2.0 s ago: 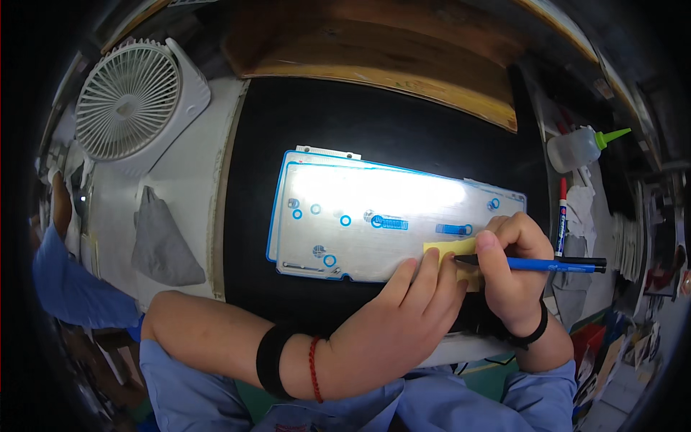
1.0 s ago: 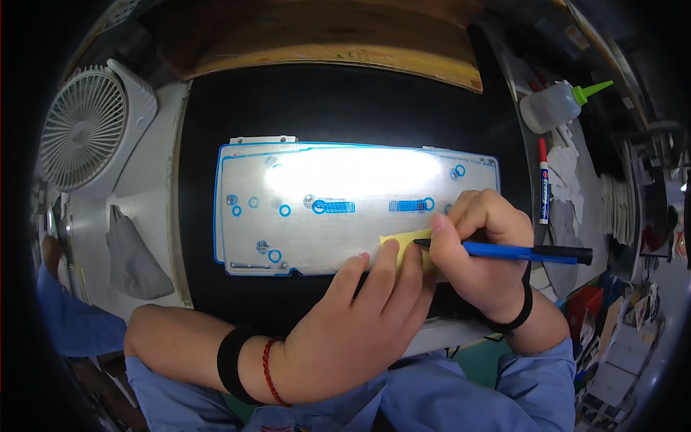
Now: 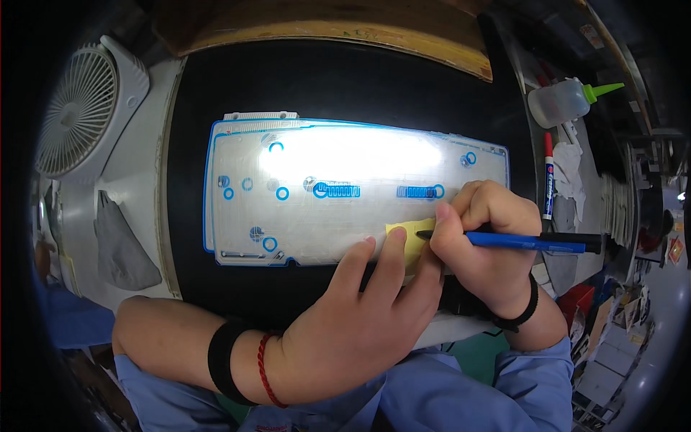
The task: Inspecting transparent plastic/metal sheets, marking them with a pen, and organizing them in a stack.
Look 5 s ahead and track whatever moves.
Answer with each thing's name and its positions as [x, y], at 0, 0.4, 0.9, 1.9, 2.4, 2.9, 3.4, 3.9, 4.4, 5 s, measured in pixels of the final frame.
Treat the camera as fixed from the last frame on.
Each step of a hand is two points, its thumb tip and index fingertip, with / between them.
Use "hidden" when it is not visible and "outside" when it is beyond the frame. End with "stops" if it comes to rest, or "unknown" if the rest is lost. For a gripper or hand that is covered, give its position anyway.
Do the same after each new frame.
blue pen: [512, 241] [514, 240] [515, 241] [520, 238] [514, 235] [525, 262] [493, 283] [607, 208] [589, 183] [587, 182]
yellow sticky note: [413, 242] [414, 243] [414, 244] hidden hidden [428, 241] [436, 229] [598, 130] [566, 125] [561, 127]
transparent sheet with blue outline: [362, 194] [362, 194] [362, 194] [362, 194] [362, 194] [362, 194] [356, 181] [341, 37] [229, 135] [180, 157]
right hand: [437, 212]/[466, 236] [438, 209]/[466, 233] [440, 212]/[468, 236] [443, 210]/[471, 235] [438, 208]/[466, 233] [455, 258]/[473, 230] [466, 245]/[476, 238] [621, 154]/[623, 143] [592, 142]/[592, 128] [589, 141]/[587, 125]

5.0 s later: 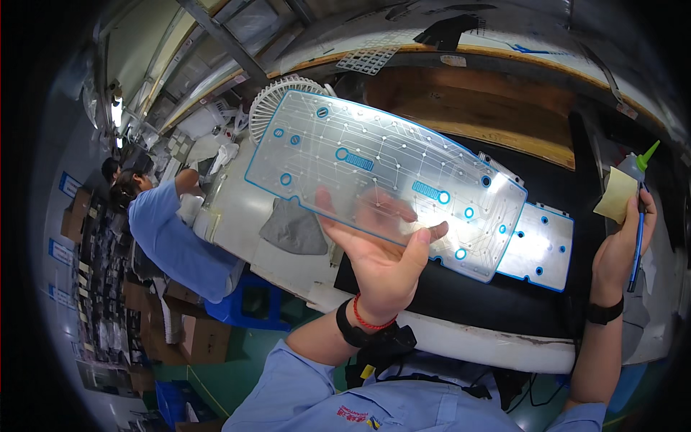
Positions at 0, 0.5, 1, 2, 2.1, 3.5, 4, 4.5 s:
blue pen: [639, 238] [638, 237] [625, 249] [581, 238] [581, 239] [582, 240] [583, 243] [573, 247]
yellow sticky note: [617, 194] [615, 194] [604, 189] [524, 254] [524, 254] hidden [534, 258] [527, 262]
transparent sheet with blue outline: [391, 178] [385, 177] [487, 234] stops
left hand: [423, 236]/[322, 188] [417, 233]/[313, 190] [452, 270]/[480, 254] [497, 322]/[524, 274] [497, 321]/[524, 274] unknown
right hand: [636, 200]/[636, 188] [634, 199]/[635, 187] [616, 202]/[626, 190] [539, 219]/[553, 239] [537, 221]/[553, 240] [542, 228]/[557, 243] [549, 222]/[562, 242] [530, 233]/[544, 247]

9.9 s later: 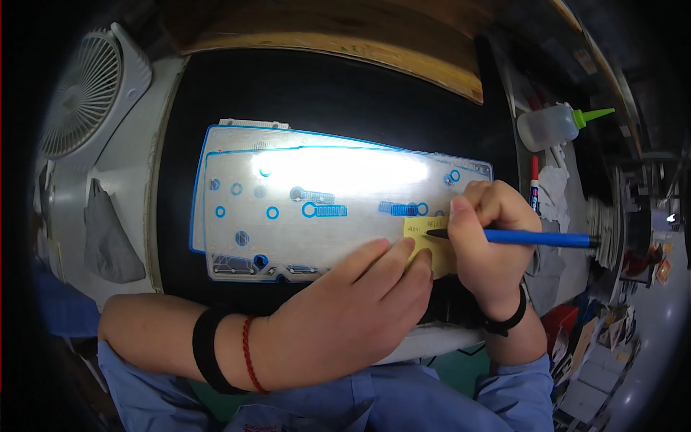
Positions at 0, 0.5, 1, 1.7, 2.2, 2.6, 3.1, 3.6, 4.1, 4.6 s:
blue pen: [516, 237] [500, 240] [499, 240] [500, 237] [500, 239] [502, 238] [503, 239] [504, 238] [503, 238] [511, 242]
yellow sticky note: [431, 243] hidden hidden hidden [416, 242] [418, 241] stops
right hand: [447, 209]/[471, 236] [428, 213]/[454, 238] [428, 215]/[456, 237] [432, 213]/[458, 237] [430, 215]/[458, 238] [432, 214]/[459, 238] [434, 213]/[459, 239] [436, 211]/[461, 238] [435, 214]/[462, 238] [442, 216]/[468, 241]

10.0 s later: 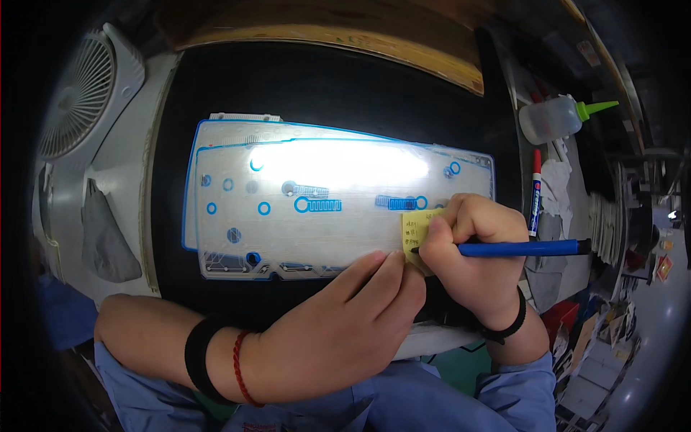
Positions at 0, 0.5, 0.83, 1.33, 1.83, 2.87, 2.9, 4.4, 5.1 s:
blue pen: [504, 249] [505, 249] [505, 248] [507, 249] [509, 249] [435, 272] [438, 272] [495, 193] [518, 180]
yellow sticky note: [417, 237] [418, 237] [418, 237] [419, 237] [420, 243] [423, 257] [424, 257] [479, 192] [503, 176]
transparent sheet with blue outline: [348, 207] [348, 207] [348, 207] [348, 207] [348, 207] [336, 193] [336, 191] [382, 234] [402, 241]
stack of blue-outlined sheets: [339, 190] [339, 190] [339, 190] [339, 190] [339, 190] [339, 190] [339, 190] [373, 231] [382, 231]
right hand: [428, 223]/[462, 250] [431, 224]/[463, 249] [432, 224]/[465, 249] [433, 223]/[467, 249] [437, 224]/[470, 248] [401, 283]/[408, 247] [401, 283]/[407, 246] [459, 194]/[471, 138] [489, 154]/[499, 130]

